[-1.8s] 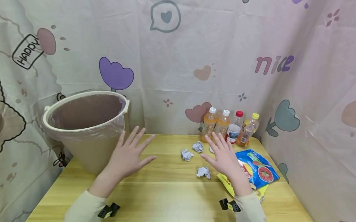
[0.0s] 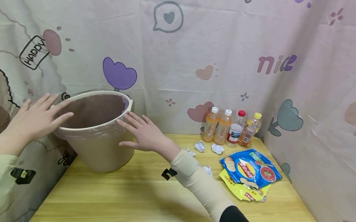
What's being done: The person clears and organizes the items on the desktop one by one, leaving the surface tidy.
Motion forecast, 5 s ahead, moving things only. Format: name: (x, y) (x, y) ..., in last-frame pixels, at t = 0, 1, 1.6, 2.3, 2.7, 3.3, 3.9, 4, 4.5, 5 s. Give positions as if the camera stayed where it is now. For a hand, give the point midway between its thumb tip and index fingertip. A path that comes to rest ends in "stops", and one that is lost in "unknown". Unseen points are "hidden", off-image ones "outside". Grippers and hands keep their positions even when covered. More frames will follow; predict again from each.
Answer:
beige trash bin with plastic liner: (97, 131) (97, 131) (100, 132) (122, 133) (133, 133) (145, 134) (153, 134) stops
left hand: (65, 105) (65, 102) (69, 103) (92, 104) (106, 105) (120, 106) (129, 106) (129, 106) unknown
right hand: (113, 133) (107, 124) unknown

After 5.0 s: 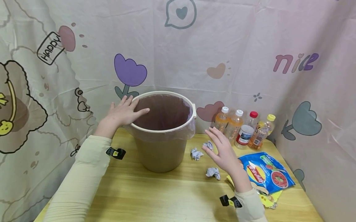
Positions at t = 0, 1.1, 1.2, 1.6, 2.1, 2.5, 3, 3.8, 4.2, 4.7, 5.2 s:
crumpled white paper ball: (213, 173) (213, 173) (213, 173) (213, 173) (214, 172) (214, 172) (214, 168) (216, 161) (215, 155) (213, 146) (211, 137)
right hand: (201, 140) (210, 161) (210, 162) (211, 167) (209, 173) (211, 174) (211, 171) (213, 163) (212, 157) (210, 148) (209, 137)

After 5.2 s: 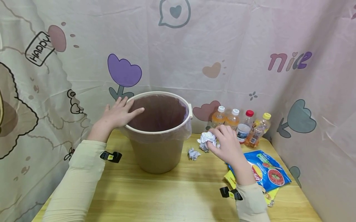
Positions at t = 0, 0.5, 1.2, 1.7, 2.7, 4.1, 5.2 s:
crumpled white paper ball: (208, 138) (204, 127) (192, 114) (183, 100) (165, 87) hidden hidden
right hand: (206, 138) (203, 126) (191, 111) (181, 97) (162, 86) (165, 95) (188, 111)

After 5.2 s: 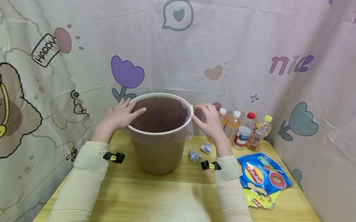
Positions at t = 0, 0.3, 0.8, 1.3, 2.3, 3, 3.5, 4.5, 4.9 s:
crumpled white paper ball: (195, 156) (195, 156) (195, 156) (195, 156) (194, 155) (195, 155) (197, 156) (201, 147) (203, 144)
right hand: (190, 112) (194, 119) (197, 131) (195, 142) (191, 155) (193, 159) (195, 157) (199, 150) (200, 146)

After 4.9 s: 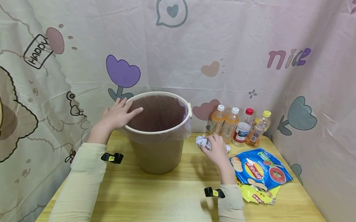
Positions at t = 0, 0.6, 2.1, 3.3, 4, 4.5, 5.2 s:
crumpled white paper ball: (201, 141) (201, 130) (191, 103) (162, 106) (156, 107) (159, 110) hidden
right hand: (199, 144) (199, 132) (189, 105) (159, 108) (153, 109) (152, 109) (156, 108)

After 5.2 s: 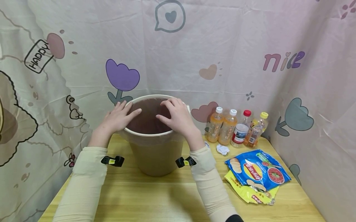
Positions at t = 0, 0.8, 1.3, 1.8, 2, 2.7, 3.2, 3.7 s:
right hand: (155, 111) (175, 115) (188, 120) (195, 130) (197, 133) (202, 141) (202, 144) (202, 146)

